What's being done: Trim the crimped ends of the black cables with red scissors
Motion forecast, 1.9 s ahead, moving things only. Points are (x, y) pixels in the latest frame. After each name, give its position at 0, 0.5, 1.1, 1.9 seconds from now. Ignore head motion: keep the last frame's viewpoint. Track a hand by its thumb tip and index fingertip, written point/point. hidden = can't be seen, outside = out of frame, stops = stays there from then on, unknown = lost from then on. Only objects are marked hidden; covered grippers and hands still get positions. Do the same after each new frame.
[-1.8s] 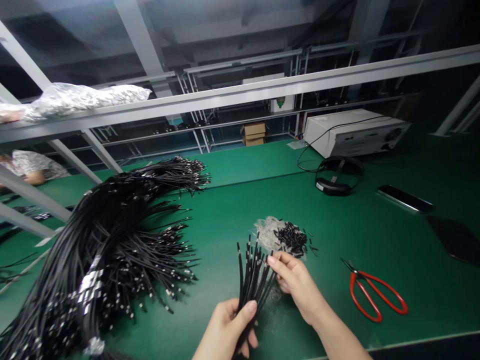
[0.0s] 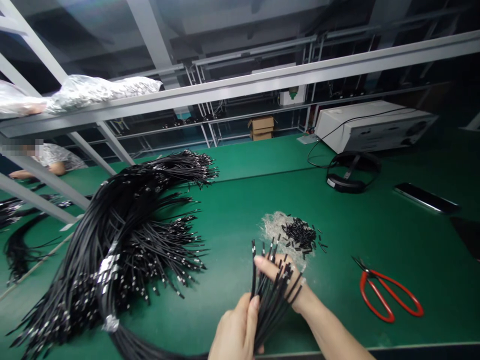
left hand: (260, 301)/(263, 311) (254, 300)/(250, 321) (257, 301)/(255, 322) (260, 298)/(256, 316)
right hand: (257, 261)/(264, 276) (266, 240)/(267, 255) (284, 249)/(280, 260) (272, 245)/(270, 255)

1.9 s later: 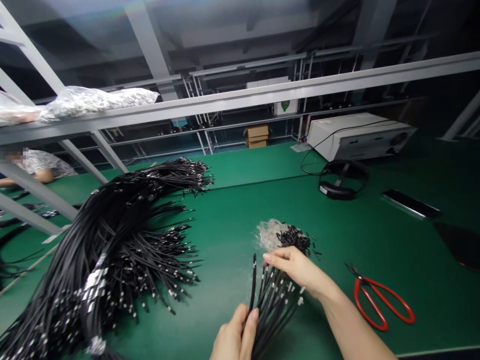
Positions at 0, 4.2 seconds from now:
small bundle of black cables: (270, 312) (260, 307)
left hand: (256, 312)/(253, 332) (246, 310)/(249, 321)
right hand: (268, 255)/(267, 266) (286, 265)/(284, 277)

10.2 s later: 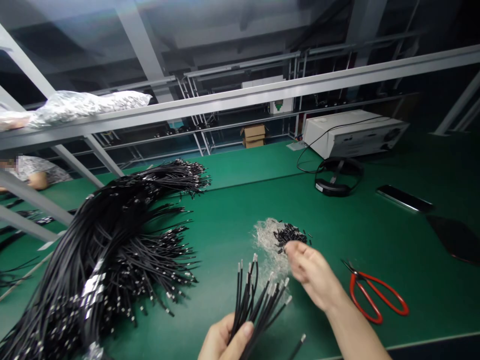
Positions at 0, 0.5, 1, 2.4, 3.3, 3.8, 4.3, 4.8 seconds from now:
small bundle of black cables: hidden hidden (249, 302) (234, 306) (229, 309) (207, 284) (178, 247) (209, 247)
single black cable: (297, 348) (297, 348) (297, 348) hidden hidden hidden hidden (269, 298)
right hand: (286, 248)/(287, 251) (288, 225)/(282, 226) (275, 267)/(271, 271) (301, 234)/(294, 232) (262, 291)/(258, 292) (248, 346)/(240, 337) outside (287, 283)/(286, 288)

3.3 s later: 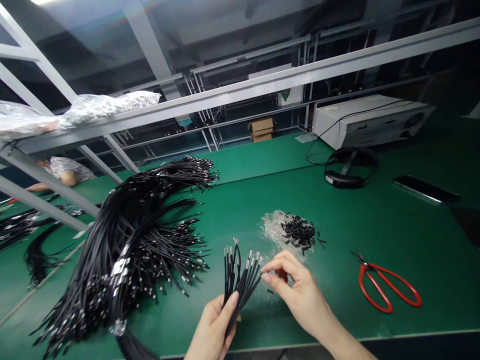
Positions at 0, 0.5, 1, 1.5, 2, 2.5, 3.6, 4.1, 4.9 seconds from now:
small bundle of black cables: (237, 290) (216, 267) (189, 234) (218, 236) (221, 254) stops
single black cable: hidden hidden hidden (274, 282) (277, 263) (279, 263) (276, 269) (274, 269) (277, 271)
red-handled scissors: (383, 281) (383, 281) (383, 281) (383, 281) (383, 281) (383, 281) (371, 275) (379, 280) (305, 286)
left hand: (237, 293)/(240, 317) (220, 267)/(224, 284) (193, 237)/(197, 251) (226, 235)/(213, 231) (276, 268)/(280, 265) (281, 268)/(284, 266) (277, 271)/(279, 280) (277, 268)/(276, 268) (280, 270)/(280, 271)
right hand: (267, 275)/(263, 276) (254, 322)/(248, 315) outside (292, 269)/(290, 273) (285, 250)/(281, 258) (287, 251)/(284, 261) (367, 263)/(371, 257) (383, 279)/(376, 267) (304, 281)/(294, 269)

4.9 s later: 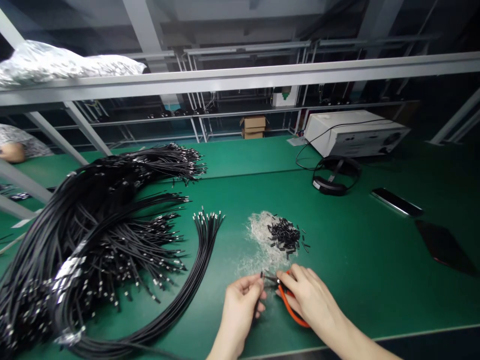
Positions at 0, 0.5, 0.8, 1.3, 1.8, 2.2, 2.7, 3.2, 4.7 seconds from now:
single black cable: (261, 278) (264, 279) (264, 279) (263, 268) (266, 270) (267, 273) stops
red-handled scissors: (289, 295) (288, 296) (288, 294) (287, 282) (294, 276) (290, 277) (289, 281) (294, 281) (290, 284)
left hand: (265, 277)/(264, 278) (270, 280)/(268, 283) (268, 279)/(269, 283) (267, 268)/(267, 269) (269, 270)/(270, 278) (272, 276)/(267, 281) stops
right hand: (287, 288)/(278, 275) (289, 285)/(277, 274) (289, 283)/(279, 279) (289, 268)/(284, 271) (277, 267)/(275, 256) (275, 264)/(276, 250) (273, 269)/(277, 255) (276, 271)/(279, 255) (271, 270)/(278, 256)

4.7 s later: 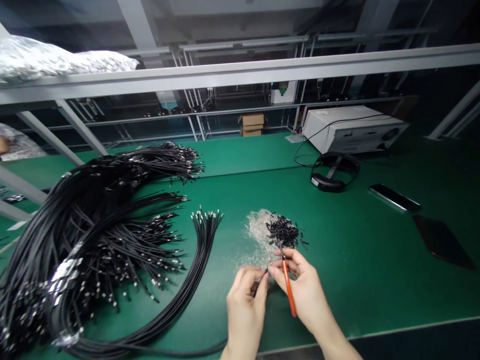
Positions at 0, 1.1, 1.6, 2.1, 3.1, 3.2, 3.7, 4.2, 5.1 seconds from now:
right hand: (269, 267)/(276, 254) (276, 268)/(273, 257) (277, 289)/(281, 274) (279, 281)/(281, 275) (275, 282)/(281, 277) (276, 281)/(281, 277) (279, 274)/(286, 280) (278, 270)/(281, 268) (270, 271)/(268, 272)

